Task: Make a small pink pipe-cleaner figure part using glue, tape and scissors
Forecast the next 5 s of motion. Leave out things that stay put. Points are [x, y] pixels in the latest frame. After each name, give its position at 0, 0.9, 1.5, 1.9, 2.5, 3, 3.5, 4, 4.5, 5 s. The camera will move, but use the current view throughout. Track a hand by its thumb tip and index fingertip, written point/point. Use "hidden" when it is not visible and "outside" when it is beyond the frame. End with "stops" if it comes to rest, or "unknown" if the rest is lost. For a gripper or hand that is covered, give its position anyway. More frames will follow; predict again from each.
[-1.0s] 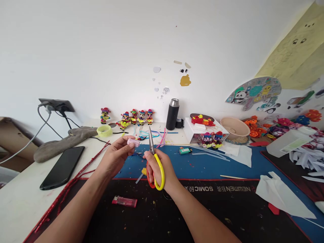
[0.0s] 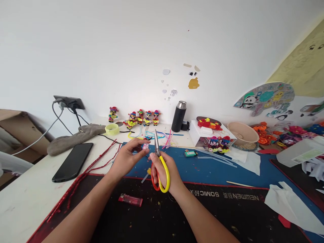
scissors with yellow and red handles: [159, 162] [158, 163] [155, 163] [160, 159] [164, 156] [168, 157] [168, 184] [167, 182] [189, 184] [190, 181]
small pink pipe-cleaner piece with blue strip: [145, 146] [139, 140] [139, 138] [146, 145] [152, 153] [146, 144] [129, 137] [130, 138] [134, 139] [137, 141]
yellow hot glue gun: [149, 171] [149, 171] [149, 171] [149, 171] [149, 171] [149, 171] [149, 171] [154, 172] [177, 170] [178, 168]
left hand: [149, 149]/[150, 143] [137, 138]/[137, 136] [140, 141]/[138, 134] [148, 147]/[146, 141] [151, 150]/[153, 146] [146, 144]/[146, 144] [131, 135]/[131, 136] [131, 135]/[131, 136] [135, 137]/[135, 138] [138, 138]/[137, 140]
right hand: [150, 151]/[151, 162] [148, 154]/[148, 164] [150, 157]/[143, 159] [151, 152]/[150, 156] [152, 152]/[154, 152] [157, 153]/[158, 153] [160, 184]/[165, 176] [167, 184]/[166, 178] [188, 183]/[186, 179] [189, 180]/[187, 175]

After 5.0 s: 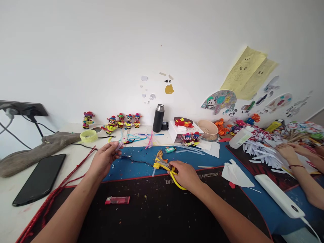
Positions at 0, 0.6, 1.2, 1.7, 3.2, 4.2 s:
scissors with yellow and red handles: [171, 172] [174, 167] [155, 161] [132, 158] [162, 162] [135, 153]
left hand: [121, 142]/[120, 144] [122, 142]/[121, 145] [127, 146]/[125, 143] [120, 141]/[119, 142] stops
right hand: [170, 171]/[169, 168] [167, 166]/[169, 160] [145, 156]/[143, 159] [122, 154]/[122, 157] [156, 155]/[152, 161] [123, 150]/[126, 154]

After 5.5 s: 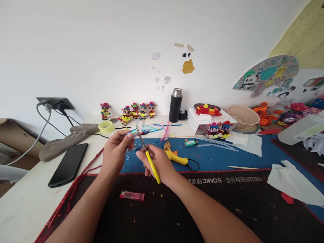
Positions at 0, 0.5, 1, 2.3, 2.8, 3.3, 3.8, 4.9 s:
scissors with yellow and red handles: [147, 155] [147, 155] [147, 155] [154, 150] [153, 149] [156, 148] [150, 152] [146, 157]
small pink pipe-cleaner piece with blue strip: [132, 133] [132, 133] [131, 134] [131, 136] [140, 143] [143, 143] [130, 134] [132, 135]
left hand: [134, 133]/[133, 133] [133, 134]/[132, 133] [135, 135]/[133, 134] [130, 131]/[131, 132] [141, 136]/[141, 143] [147, 145]/[145, 141] [132, 133]/[132, 135] [134, 133]/[131, 140]
right hand: [135, 152]/[140, 156] [133, 155]/[140, 157] [133, 155]/[141, 158] [139, 146]/[144, 149] [138, 149]/[141, 144] [141, 144]/[143, 146] [138, 146]/[135, 148] [133, 154]/[136, 160]

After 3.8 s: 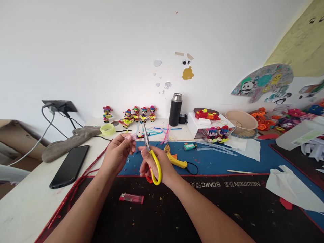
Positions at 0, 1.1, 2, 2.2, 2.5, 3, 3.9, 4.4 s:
scissors with yellow and red handles: [150, 155] [146, 160] [146, 160] [146, 161] [147, 160] [148, 159] [151, 156] [154, 154]
small pink pipe-cleaner piece with blue strip: [132, 136] [133, 138] [135, 140] [136, 140] [136, 141] [133, 140] [133, 137] [137, 140]
left hand: [134, 135]/[133, 138] [135, 136]/[132, 142] [137, 136]/[133, 145] [137, 137]/[134, 145] [137, 137]/[135, 144] [133, 133]/[133, 143] [137, 139]/[134, 134] [141, 143]/[138, 136]
right hand: [139, 148]/[136, 150] [134, 156]/[136, 162] [132, 158]/[138, 164] [133, 157]/[141, 165] [135, 157]/[142, 166] [134, 156]/[140, 165] [136, 150]/[140, 158] [142, 143]/[141, 154]

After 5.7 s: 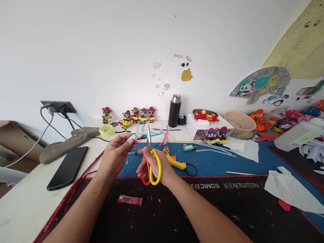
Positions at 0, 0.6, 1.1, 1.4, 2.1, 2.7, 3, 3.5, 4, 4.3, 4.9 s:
scissors with yellow and red handles: [151, 156] [148, 157] stops
left hand: [134, 140]/[132, 135] [137, 141]/[132, 135] [137, 141]/[132, 136] [138, 141]/[132, 135] [136, 140]/[131, 135] [136, 140]/[131, 136] [134, 139]/[129, 134] [132, 139]/[128, 133] [132, 138]/[127, 133] [131, 138]/[127, 133] [128, 135]/[130, 135]
right hand: [144, 142]/[136, 153] [139, 150]/[138, 160] [133, 156]/[136, 163] [132, 156]/[136, 163] [131, 157]/[136, 163] [131, 159]/[140, 166] [132, 156]/[140, 164] [135, 155]/[135, 157] [132, 160]/[133, 155] [131, 161]/[132, 155] [132, 157]/[133, 158]

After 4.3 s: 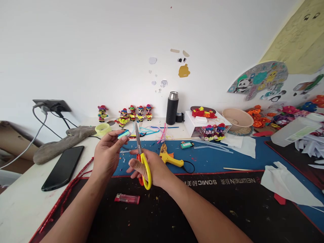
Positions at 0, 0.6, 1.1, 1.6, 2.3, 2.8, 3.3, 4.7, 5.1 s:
scissors with yellow and red handles: [142, 157] [143, 157] [141, 157] [150, 153] [151, 152] [148, 151] [145, 154] [143, 157] [143, 157]
small pink pipe-cleaner piece with blue strip: [124, 135] [125, 135] [124, 135] [133, 139] [133, 140] [129, 136] [125, 135] [128, 137] [128, 137]
left hand: [127, 136]/[123, 131] [123, 133]/[125, 134] [121, 132]/[125, 135] [134, 141]/[132, 136] [132, 141]/[134, 136] [128, 138]/[128, 133] [128, 138]/[125, 131] [133, 140]/[127, 134] [133, 140]/[128, 134]
right hand: [127, 160]/[128, 154] [128, 156]/[130, 156] [124, 163]/[127, 154] [138, 142]/[136, 152] [145, 139]/[135, 150] [148, 142]/[129, 144] [136, 146]/[133, 156] [128, 155]/[134, 163] [128, 155]/[136, 164]

